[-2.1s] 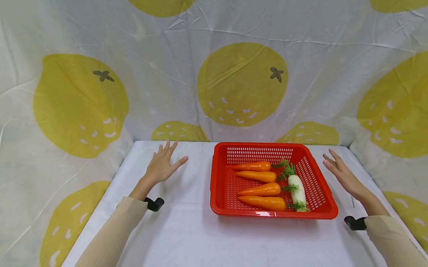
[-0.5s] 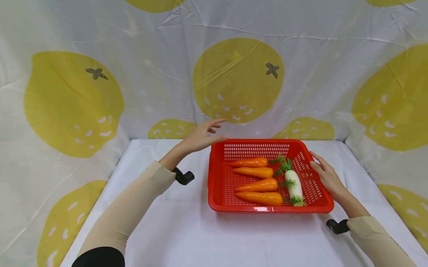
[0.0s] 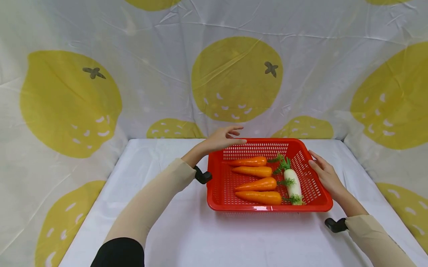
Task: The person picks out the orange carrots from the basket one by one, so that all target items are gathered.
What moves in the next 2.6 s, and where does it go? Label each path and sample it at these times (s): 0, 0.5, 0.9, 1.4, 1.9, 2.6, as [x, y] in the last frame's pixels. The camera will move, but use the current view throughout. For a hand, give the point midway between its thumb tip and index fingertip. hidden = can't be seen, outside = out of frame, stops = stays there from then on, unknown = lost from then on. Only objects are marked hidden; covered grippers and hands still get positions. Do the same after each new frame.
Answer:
left hand: [241, 134] [250, 145] [254, 153] [256, 159] [256, 164] [255, 158]

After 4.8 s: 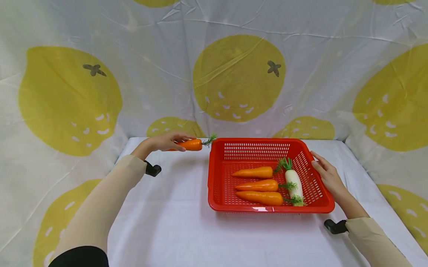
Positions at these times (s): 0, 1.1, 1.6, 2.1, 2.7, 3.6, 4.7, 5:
orange carrot with green leaves: [185, 146] [174, 155] [177, 156] stops
left hand: [185, 145] [173, 154] [176, 155] [176, 155] [177, 149] [213, 141] [256, 153] [257, 158]

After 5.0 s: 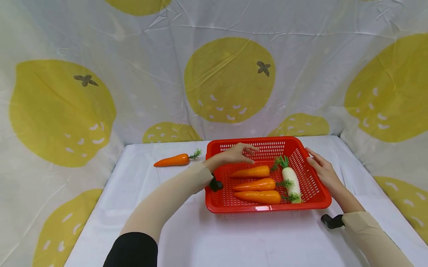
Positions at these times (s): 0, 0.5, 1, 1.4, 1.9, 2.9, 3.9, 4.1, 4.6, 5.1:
orange carrot with green leaves: [251, 172] [251, 172] [251, 172] [252, 173] [251, 171] [244, 159] [212, 161] [206, 161] [189, 163] [176, 167]
left hand: [253, 158] [257, 162] [257, 170] [256, 171] [256, 170] [248, 156] [216, 159] [210, 160] [193, 161] [179, 165]

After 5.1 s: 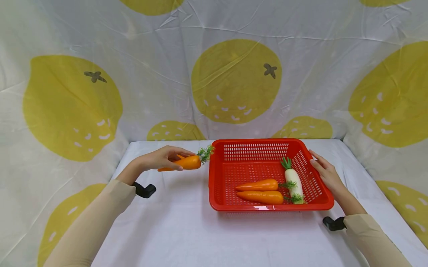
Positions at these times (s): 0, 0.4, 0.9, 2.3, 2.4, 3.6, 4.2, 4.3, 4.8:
orange carrot with green leaves: [181, 165] [175, 169] [173, 174] [175, 177] [175, 176] [181, 174] stops
left hand: [184, 163] [177, 167] [176, 171] [177, 175] [178, 175] [183, 160] [205, 146] [212, 146] [237, 148]

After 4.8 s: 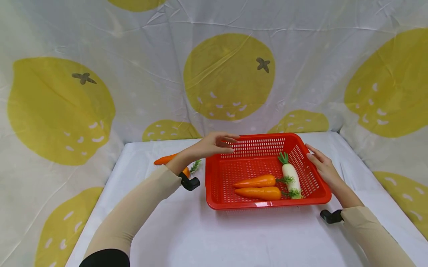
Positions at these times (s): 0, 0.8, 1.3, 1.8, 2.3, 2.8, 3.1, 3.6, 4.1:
orange carrot with green leaves: [257, 182] [257, 182] [257, 182] [257, 182] [257, 184] [257, 180] [259, 176] [256, 168] [241, 173]
left hand: [232, 145] [258, 162] [261, 172] [261, 179] [260, 183] [260, 178] [262, 174] [259, 167] [243, 170]

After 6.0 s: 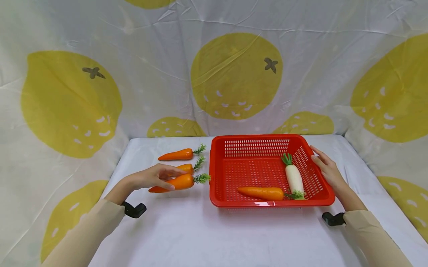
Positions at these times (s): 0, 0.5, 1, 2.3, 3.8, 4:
orange carrot with green leaves: [174, 184] [170, 188] [172, 193] stops
left hand: [176, 181] [171, 186] [174, 190] [176, 186] [228, 144] [240, 149]

